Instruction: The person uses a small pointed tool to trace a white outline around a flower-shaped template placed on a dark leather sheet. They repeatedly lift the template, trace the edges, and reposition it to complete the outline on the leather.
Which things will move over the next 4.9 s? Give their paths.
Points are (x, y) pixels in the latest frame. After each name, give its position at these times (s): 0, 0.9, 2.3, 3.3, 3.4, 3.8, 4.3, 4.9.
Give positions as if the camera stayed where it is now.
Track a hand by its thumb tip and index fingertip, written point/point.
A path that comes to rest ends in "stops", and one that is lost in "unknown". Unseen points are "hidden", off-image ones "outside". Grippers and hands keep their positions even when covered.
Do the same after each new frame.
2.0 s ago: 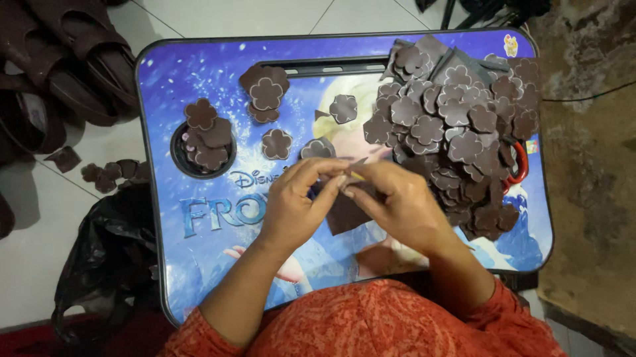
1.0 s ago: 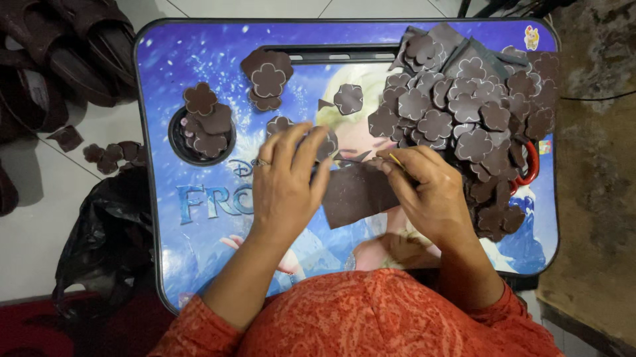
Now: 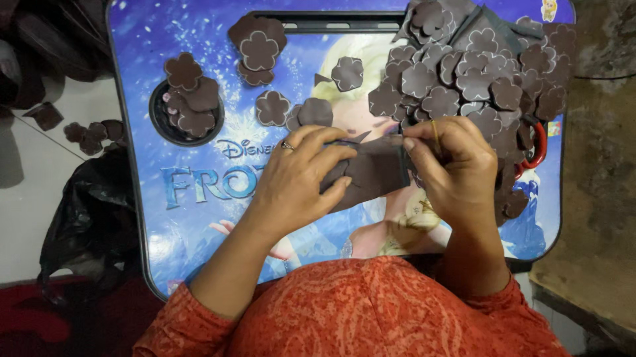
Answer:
pale pink flower template: (396, 140) (361, 171) stops
thin gold tracing pen: (435, 133) (385, 154) (373, 158) (387, 179) (387, 180) (387, 182) (392, 177) (389, 175)
small brown leather piece with flower outline: (340, 171) (346, 172) (345, 174) (354, 173) stops
right hand: (413, 142)/(415, 135) (374, 169)/(374, 150) (366, 164)/(366, 151) (377, 184)/(379, 167) (376, 186)/(379, 167) (378, 186)/(381, 169) (383, 182)/(382, 166) (378, 183)/(382, 164)

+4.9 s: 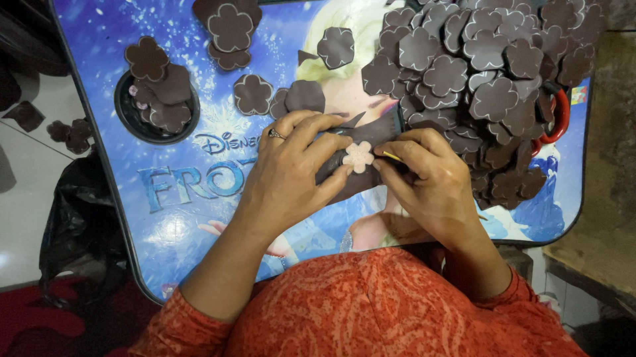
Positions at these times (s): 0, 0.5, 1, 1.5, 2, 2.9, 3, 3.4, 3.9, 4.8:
pale pink flower template: (359, 156) (360, 152) (367, 148) stops
thin gold tracing pen: (392, 156) (392, 153) (413, 170) (405, 173) (406, 170) (416, 153) (416, 154) (420, 153) (421, 151) (436, 153)
left hand: (347, 168)/(346, 144) (343, 174)/(363, 143) (349, 190)/(364, 154) (356, 194)/(363, 166) (365, 201)/(363, 156) (356, 193)/(366, 154) (356, 192)/(366, 155) (356, 193)/(367, 152) (358, 192)/(363, 153) (359, 189)/(369, 143)
right hand: (380, 164)/(384, 144) (390, 157)/(391, 146) (384, 161)/(384, 161) (375, 165)/(374, 162) (376, 162)/(376, 162) (385, 143)/(385, 142) (385, 143)/(386, 144) (388, 144)/(389, 144) (389, 140)/(389, 142) (411, 140)/(410, 146)

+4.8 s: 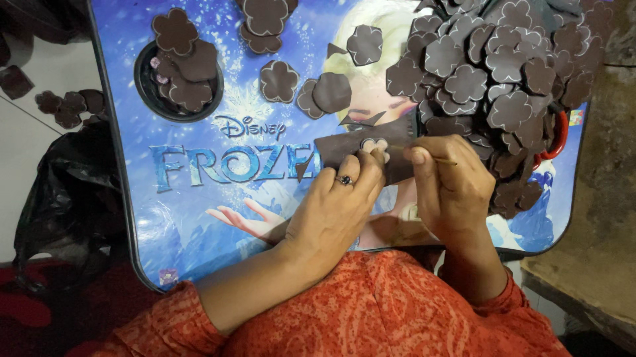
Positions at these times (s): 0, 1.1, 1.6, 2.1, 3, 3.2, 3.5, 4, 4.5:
pale pink flower template: (376, 150) (375, 150) (375, 150) (376, 152) (375, 151) (374, 151) (374, 152) (370, 146) (353, 121)
thin gold tracing pen: (441, 161) (436, 174) (434, 173) (433, 174) (414, 180) (419, 178) (467, 166) (401, 145) (389, 145)
left hand: (361, 191)/(376, 147) (364, 177)/(377, 146) (363, 176)/(378, 143) (359, 166)/(376, 144) (360, 159)/(373, 147) (360, 159)/(372, 147) (371, 168)/(378, 129) (356, 146)/(356, 135) (338, 123)/(335, 113)
right hand: (418, 146)/(416, 152) (414, 162)/(415, 167) (406, 163)/(410, 167) (404, 163)/(408, 167) (383, 168)/(385, 169) (389, 165)/(392, 166) (443, 155)/(427, 161) (376, 164)/(390, 138) (370, 164)/(377, 132)

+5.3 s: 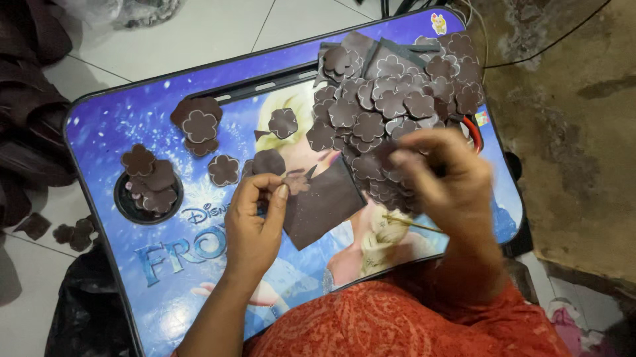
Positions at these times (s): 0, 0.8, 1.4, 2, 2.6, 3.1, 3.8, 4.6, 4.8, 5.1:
pale pink flower template: (296, 182) (320, 182) (318, 178) (339, 160) (344, 144) (328, 161) (325, 156) (346, 145) (328, 138) (329, 144)
thin gold tracing pen: (412, 224) (343, 186) (341, 185) (360, 150) (379, 137) (356, 153) (350, 149) (382, 131) (404, 210) (401, 208)
dark rectangular leather sheet: (322, 203) (322, 203) (322, 203) (322, 203) (322, 203) (322, 203) (312, 189) (324, 182) (333, 185) (324, 189)
small plain rounded brown leather piece: (268, 164) (268, 164) (270, 163) (293, 187) (321, 182) (312, 178) (312, 178) (322, 171) stops
small brown leather piece with flower outline: (249, 170) (249, 170) (249, 170) (249, 170) (249, 170) (249, 170) (252, 149) stops
left hand: (285, 188)/(282, 181) (287, 170)/(267, 143) (280, 167)/(274, 144) (313, 188)/(302, 158) (327, 199)/(313, 167) (320, 190)/(303, 155) (294, 161)/(282, 159) (320, 186)/(307, 155) (314, 193)/(313, 193) (319, 198)/(314, 211)
right hand: (397, 154)/(405, 139) (329, 187)/(325, 172) (327, 183)/(321, 168) (348, 156)/(336, 156) (355, 140)/(353, 135) (335, 153)/(332, 149) (334, 151)/(331, 147) (360, 138)/(358, 133) (338, 136)/(338, 125) (309, 148)/(303, 139)

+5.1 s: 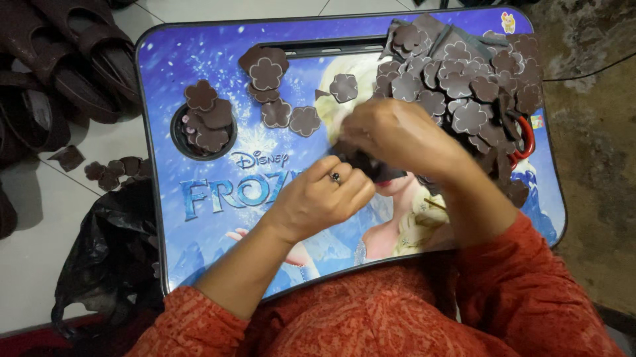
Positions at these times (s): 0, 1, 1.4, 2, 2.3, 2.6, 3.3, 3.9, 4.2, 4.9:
pale pink flower template: (376, 127) (374, 150) (367, 158) (371, 156) (369, 159) (374, 165) (363, 169) stops
thin gold tracing pen: (435, 204) (405, 142) (408, 145) (412, 150) (408, 158) (409, 165) (405, 167) (396, 163) (396, 160) (407, 164)
small plain rounded brown leather piece: (361, 155) (359, 158) (358, 162) (356, 163) (356, 166) stops
thin pointed leather scrap: (345, 145) (361, 83) stops
left hand: (355, 180)/(349, 191) (352, 176)/(347, 151) (352, 174)/(348, 150) (351, 176)/(349, 151) (349, 180)/(348, 150) (349, 183)/(345, 152) (347, 183)/(345, 158) stops
right hand: (352, 131)/(348, 121) (382, 148)/(385, 137) (378, 151)/(378, 141) (393, 147)/(393, 137) (389, 162)/(393, 144) (386, 169)/(395, 159) (377, 170)/(377, 157) (372, 169)/(370, 155) (376, 168)/(371, 148) (385, 165)/(384, 147)

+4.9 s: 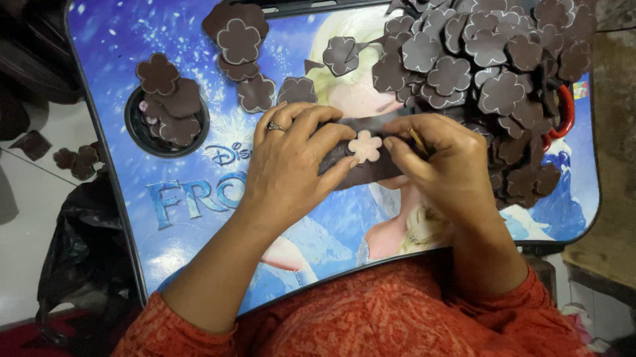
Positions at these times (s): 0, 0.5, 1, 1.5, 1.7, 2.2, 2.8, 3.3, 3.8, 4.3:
thin gold tracing pen: (417, 140) (405, 142) (404, 141) (403, 141) (402, 141) (401, 141) (406, 140) (404, 142) (403, 142) (488, 212)
right hand: (391, 141)/(390, 120) (384, 151)/(383, 135) (382, 157)/(382, 135) (382, 159)/(383, 135) (381, 160)/(382, 136) (380, 159)/(383, 136) (382, 162)/(386, 134) (379, 162)/(381, 136) (382, 160)/(383, 136) (406, 139)/(392, 131)

